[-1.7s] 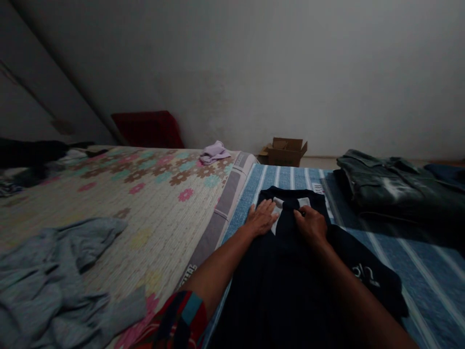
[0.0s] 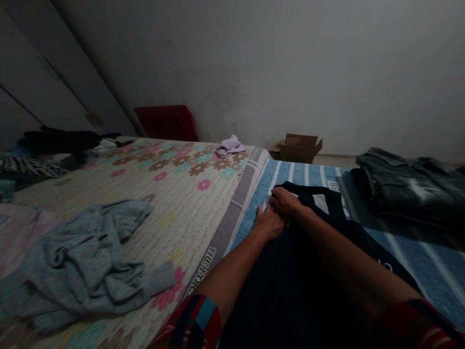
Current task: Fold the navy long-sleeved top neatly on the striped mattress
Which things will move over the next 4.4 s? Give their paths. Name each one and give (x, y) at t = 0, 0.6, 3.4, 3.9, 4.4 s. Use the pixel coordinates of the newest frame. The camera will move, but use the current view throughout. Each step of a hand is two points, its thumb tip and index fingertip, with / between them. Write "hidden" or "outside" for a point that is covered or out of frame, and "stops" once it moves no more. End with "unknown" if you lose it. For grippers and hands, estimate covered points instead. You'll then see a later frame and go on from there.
navy long-sleeved top: (299, 267) (302, 284) (295, 254) stops
left hand: (286, 217)/(287, 206) (271, 259)/(266, 241) (270, 248)/(273, 237) (276, 210)/(282, 201) (278, 209)/(281, 201)
right hand: (272, 197)/(271, 194) (300, 250)/(296, 253) unknown

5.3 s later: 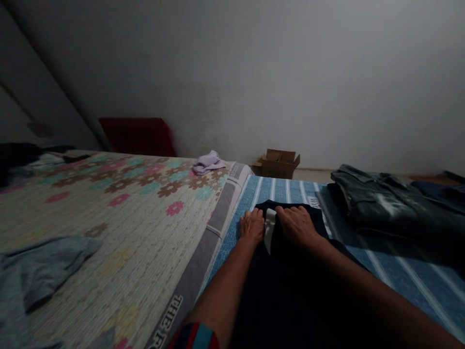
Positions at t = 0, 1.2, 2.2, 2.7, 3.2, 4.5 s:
navy long-sleeved top: (287, 281) (285, 281) (288, 282) (288, 283) (289, 298) outside
left hand: (264, 218)/(264, 218) (281, 227)/(277, 216) (285, 229)/(276, 216) (286, 228)/(276, 215) (282, 264)/(275, 246) outside
right hand: (285, 219)/(280, 216) (288, 222)/(287, 223) (292, 226)/(298, 229) (295, 228)/(299, 231) (297, 229)/(301, 233) unknown

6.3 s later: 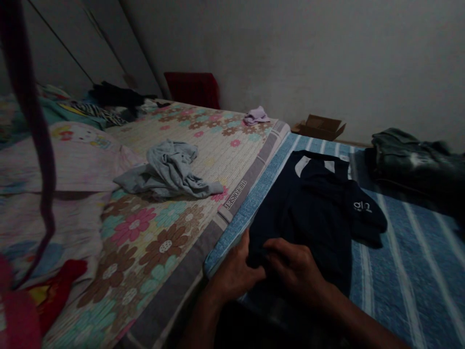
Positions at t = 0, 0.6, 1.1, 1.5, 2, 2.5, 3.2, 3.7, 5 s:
left hand: (264, 266)/(257, 228) (247, 266)/(255, 251) (248, 270)/(246, 232) (240, 280)/(256, 239) (244, 282)/(264, 252) (246, 283)/(262, 243) (248, 282)/(263, 249) (248, 272)/(259, 258) (277, 254)/(289, 242)
right hand: (271, 257)/(262, 255) (268, 252)/(259, 253) (294, 211)/(286, 212) (298, 203)/(293, 206) (298, 205)/(291, 206) (299, 208)/(292, 208) (287, 243)/(288, 246) (288, 242)/(283, 245) (290, 191)/(292, 190)

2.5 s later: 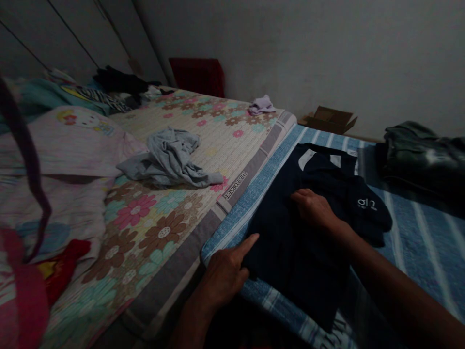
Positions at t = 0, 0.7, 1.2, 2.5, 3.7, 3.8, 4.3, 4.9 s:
navy long-sleeved top: (308, 215) (308, 213) (309, 212) (302, 206) (305, 200) (304, 199) (302, 196) (303, 194)
left hand: (241, 272)/(258, 235) (242, 271)/(259, 240) (242, 262)/(254, 249) (273, 246)/(286, 235) (290, 219)/(292, 198) (289, 220)/(293, 198) (286, 222)/(292, 199) (285, 224)/(292, 202)
right hand: (299, 202)/(291, 201) (283, 236)/(284, 239) (285, 236)/(279, 238) (290, 185)/(293, 184) (333, 174)/(333, 176) (339, 175)/(343, 175) (346, 170)/(340, 172) (324, 158)/(326, 159)

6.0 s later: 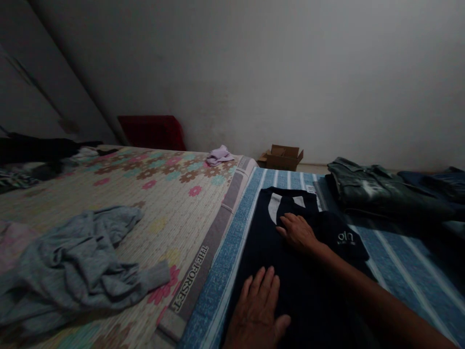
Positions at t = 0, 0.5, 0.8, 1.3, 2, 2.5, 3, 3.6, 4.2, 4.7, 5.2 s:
navy long-sleeved top: (287, 254) (287, 257) (289, 263) (292, 277) (298, 287) (294, 282) (295, 289) (296, 283) (290, 259) (293, 252) (288, 252)
left hand: (279, 320)/(281, 280) (282, 319)/(281, 279) (285, 318)/(282, 280) (290, 317)/(283, 279) outside/(280, 340) outside/(282, 347) (274, 283)/(277, 264) (290, 288)/(282, 262) (285, 210)/(291, 210) (291, 210)/(292, 206) (299, 212)/(294, 205)
right hand: (278, 229)/(281, 227) (270, 243)/(270, 229) (269, 245)/(270, 228) (273, 255)/(273, 236) outside outside outside outside (351, 262)/(345, 261) (434, 268)/(428, 264) unknown

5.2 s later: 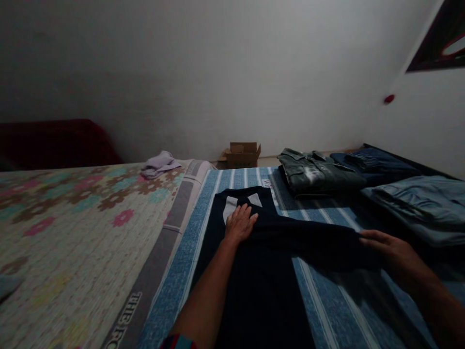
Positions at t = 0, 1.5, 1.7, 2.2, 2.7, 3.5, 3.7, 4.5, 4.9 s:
navy long-sleeved top: (251, 262) (249, 262) (249, 260) (250, 258) (255, 265) (254, 265) (255, 267) (257, 272) (256, 273)
left hand: (256, 215)/(251, 208) (256, 214)/(253, 207) (258, 214)/(251, 207) (260, 215)/(251, 205) (264, 212)/(259, 206) (269, 239)/(270, 231) (268, 241)/(270, 233) (266, 240)/(267, 236) (267, 242)/(270, 238)

